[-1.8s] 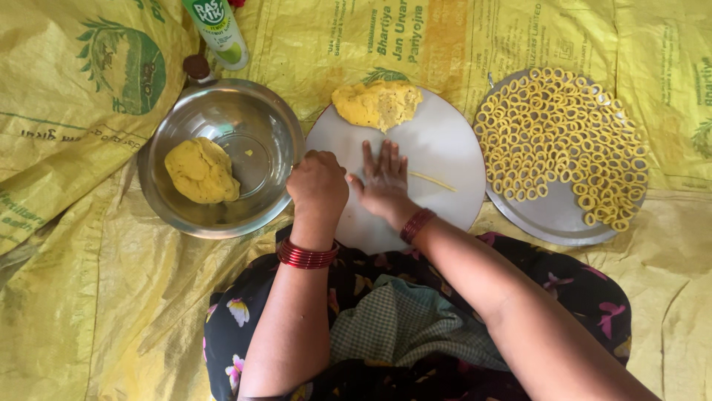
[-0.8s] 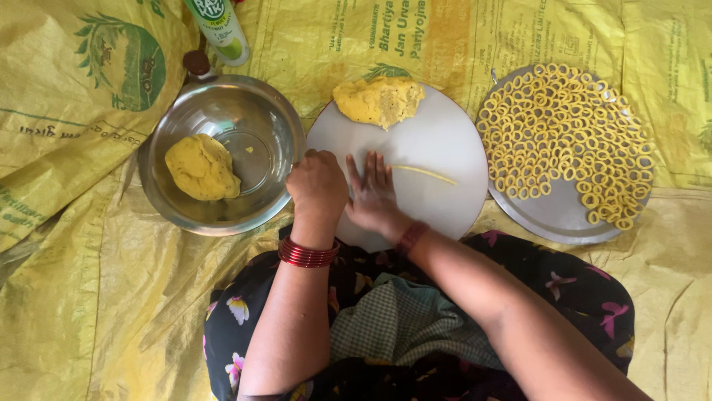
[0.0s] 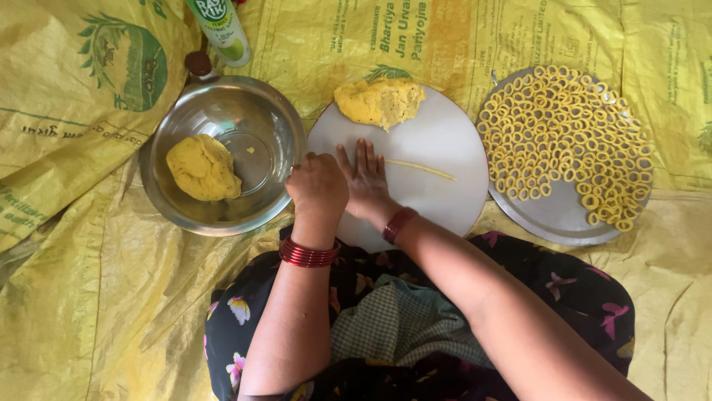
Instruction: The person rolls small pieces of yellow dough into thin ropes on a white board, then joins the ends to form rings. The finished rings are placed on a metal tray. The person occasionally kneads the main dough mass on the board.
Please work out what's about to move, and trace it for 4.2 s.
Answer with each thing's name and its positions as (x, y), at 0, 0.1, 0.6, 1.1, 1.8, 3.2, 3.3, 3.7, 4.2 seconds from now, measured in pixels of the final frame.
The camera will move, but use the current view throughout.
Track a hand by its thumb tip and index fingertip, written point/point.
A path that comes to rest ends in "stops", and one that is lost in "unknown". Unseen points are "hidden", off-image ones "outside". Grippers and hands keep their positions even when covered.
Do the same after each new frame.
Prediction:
thin yellow dough rope: (409, 165) (410, 167) (398, 178) (383, 177) (401, 191) hidden hidden (399, 190) (399, 190)
small yellow dough ring: hidden hidden hidden hidden (390, 196) (399, 178) stops
left hand: (329, 171)/(323, 172) (328, 171)/(323, 173) (332, 179)/(326, 178) (367, 187)/(365, 181) (392, 189)/(386, 186) (387, 176)/(390, 177) (385, 170)/(389, 173) (389, 167)/(395, 173) (395, 169)/(397, 172)
right hand: (330, 193)/(344, 148) (331, 203)/(341, 162) (423, 197)/(426, 181) (398, 182)/(399, 179) (412, 172)/(408, 171) (415, 185)/(406, 160) (418, 186)/(409, 159) (435, 165)/(449, 127) (436, 162)/(442, 136)

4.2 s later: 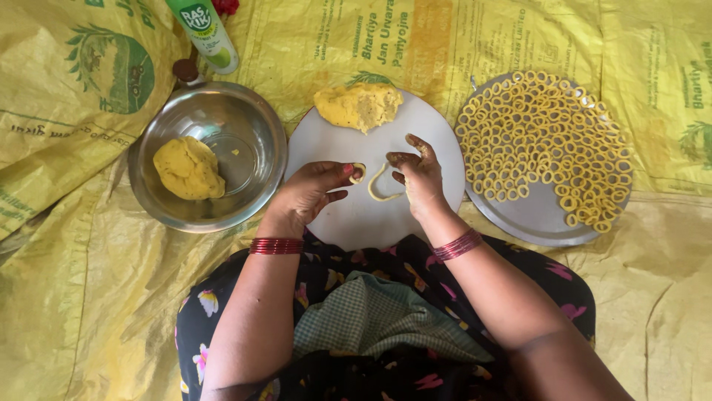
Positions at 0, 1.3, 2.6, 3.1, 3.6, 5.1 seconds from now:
small yellow dough ring: (357, 173) (435, 207) (534, 135) (549, 186) (540, 181) hidden
left hand: (351, 168)/(358, 171) (401, 192)/(433, 211) (378, 183)/(373, 179) (370, 182)/(365, 181) (366, 189)/(360, 187) (300, 153)/(295, 158)
right hand: (401, 163)/(407, 139) (495, 198)/(493, 170) (526, 138)/(528, 130) (542, 193)/(547, 189) (549, 188)/(540, 175) (397, 212)/(398, 200)

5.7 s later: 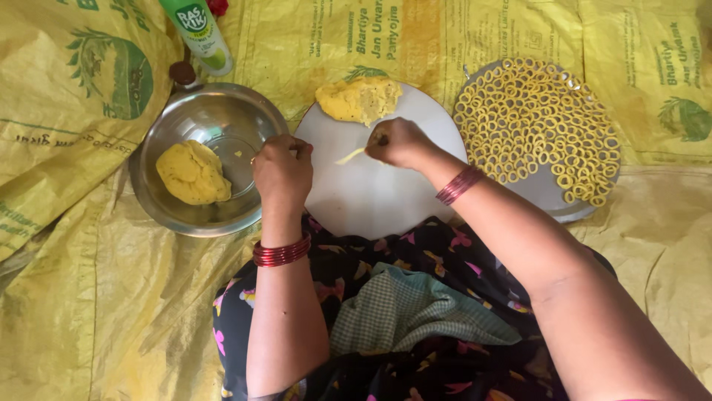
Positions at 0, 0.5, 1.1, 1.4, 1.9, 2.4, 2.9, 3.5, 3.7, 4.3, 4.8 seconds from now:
thin yellow dough rope: (355, 154) (394, 165) (405, 152) (400, 156) (392, 151) (390, 166) (402, 150) (394, 160) (395, 159) (396, 163) (382, 177)
left hand: (308, 147)/(305, 150) (310, 157)/(307, 159) (319, 178)/(311, 175) (311, 180)/(311, 181) (324, 176)/(300, 172) (301, 175)/(297, 175) (306, 160)/(311, 162) (306, 157)/(317, 155) stops
right hand: (370, 154)/(377, 151) (432, 164)/(437, 154) (398, 171)/(427, 148) (390, 191)/(415, 162) (374, 176)/(400, 150) (358, 206)/(380, 176) (371, 156)/(396, 131) (352, 172)/(377, 143) (353, 175)/(375, 144) (342, 168)/(361, 138) (350, 220)/(370, 187)

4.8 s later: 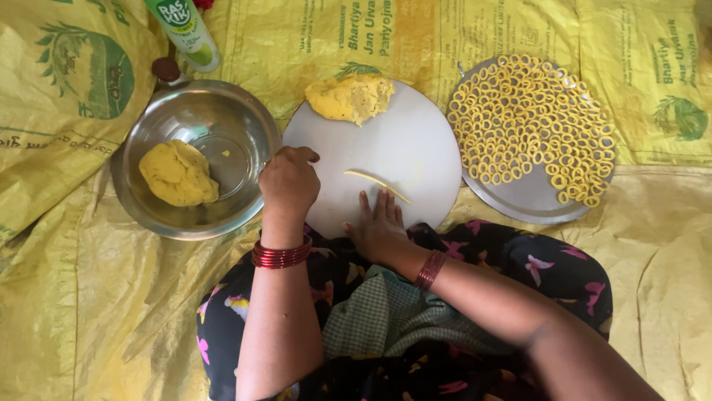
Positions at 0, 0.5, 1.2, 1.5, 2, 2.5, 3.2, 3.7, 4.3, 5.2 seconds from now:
thin yellow dough rope: (378, 182) (382, 174) (393, 164) (386, 179) (386, 172) (380, 176) (376, 184) (368, 179) (374, 186) (435, 170)
left hand: (304, 164)/(314, 160) (308, 169)/(317, 164) (316, 173)/(318, 164) (318, 173)/(319, 165) (324, 179)/(317, 165) (329, 179)/(317, 165) (329, 180)/(317, 181) (347, 189)/(341, 177) (369, 188)/(360, 185) (363, 168)/(366, 169)
right hand: (345, 225)/(365, 191) (359, 215)/(372, 180) (379, 194)/(398, 164) (361, 228)/(377, 193) (364, 213)/(379, 178) (350, 207)/(356, 171) (400, 168)/(402, 161) (374, 188)/(375, 187) (372, 185)/(366, 189) (367, 187)/(360, 183)

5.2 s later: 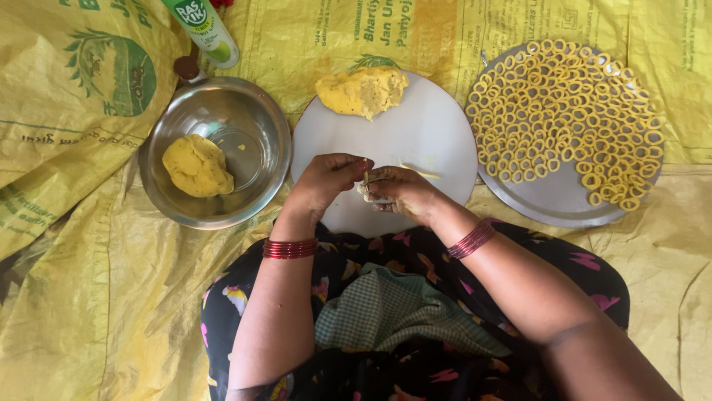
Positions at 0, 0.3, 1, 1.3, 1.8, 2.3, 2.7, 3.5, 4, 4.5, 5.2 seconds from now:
small yellow dough ring: (366, 182) (371, 178) (373, 178) (367, 173) (362, 176) (357, 170) (359, 172) (365, 167) (368, 165) (384, 179) (407, 171)
left hand: (364, 167)/(369, 168) (368, 171)/(370, 172) (369, 179)/(371, 181) (353, 157)/(362, 170) (355, 158)/(362, 171) (348, 153)/(365, 165) (349, 159)/(368, 161) (339, 148)/(370, 158) (365, 166)/(368, 164) (381, 182)/(372, 181) (372, 175)/(357, 176)
right hand: (373, 186)/(367, 181) (377, 173)/(374, 171) (379, 178)/(366, 163) (390, 178)/(369, 148) (403, 164)/(411, 117) (405, 162)/(409, 124) (404, 164)/(407, 126) (404, 167)/(406, 130) (405, 166)/(396, 145) (403, 162)/(382, 170) (414, 177)/(404, 171)

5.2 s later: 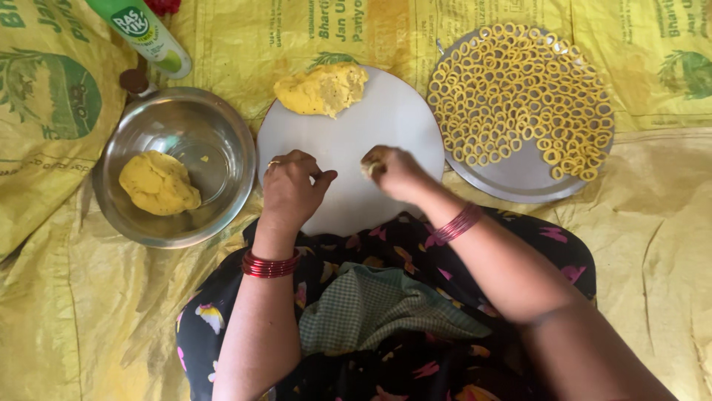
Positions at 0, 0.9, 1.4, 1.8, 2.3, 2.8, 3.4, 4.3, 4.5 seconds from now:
small yellow dough ring: (368, 168) (463, 155) (463, 160) (463, 168) stops
left hand: (333, 176)/(318, 179) (332, 177)/(318, 180) (331, 179)/(315, 181) (331, 180)/(315, 184) (331, 182)/(315, 186) (327, 185)/(319, 184) (322, 192)/(307, 190) (331, 198)/(314, 196) (332, 198)/(315, 196)
right hand: (377, 173)/(368, 169) (476, 160)/(474, 148) (470, 160)/(472, 148) (479, 153)/(481, 132) (469, 155)/(473, 147) (407, 168)/(410, 153) (385, 204)/(397, 163) (364, 219)/(380, 176) (364, 220)/(380, 175)

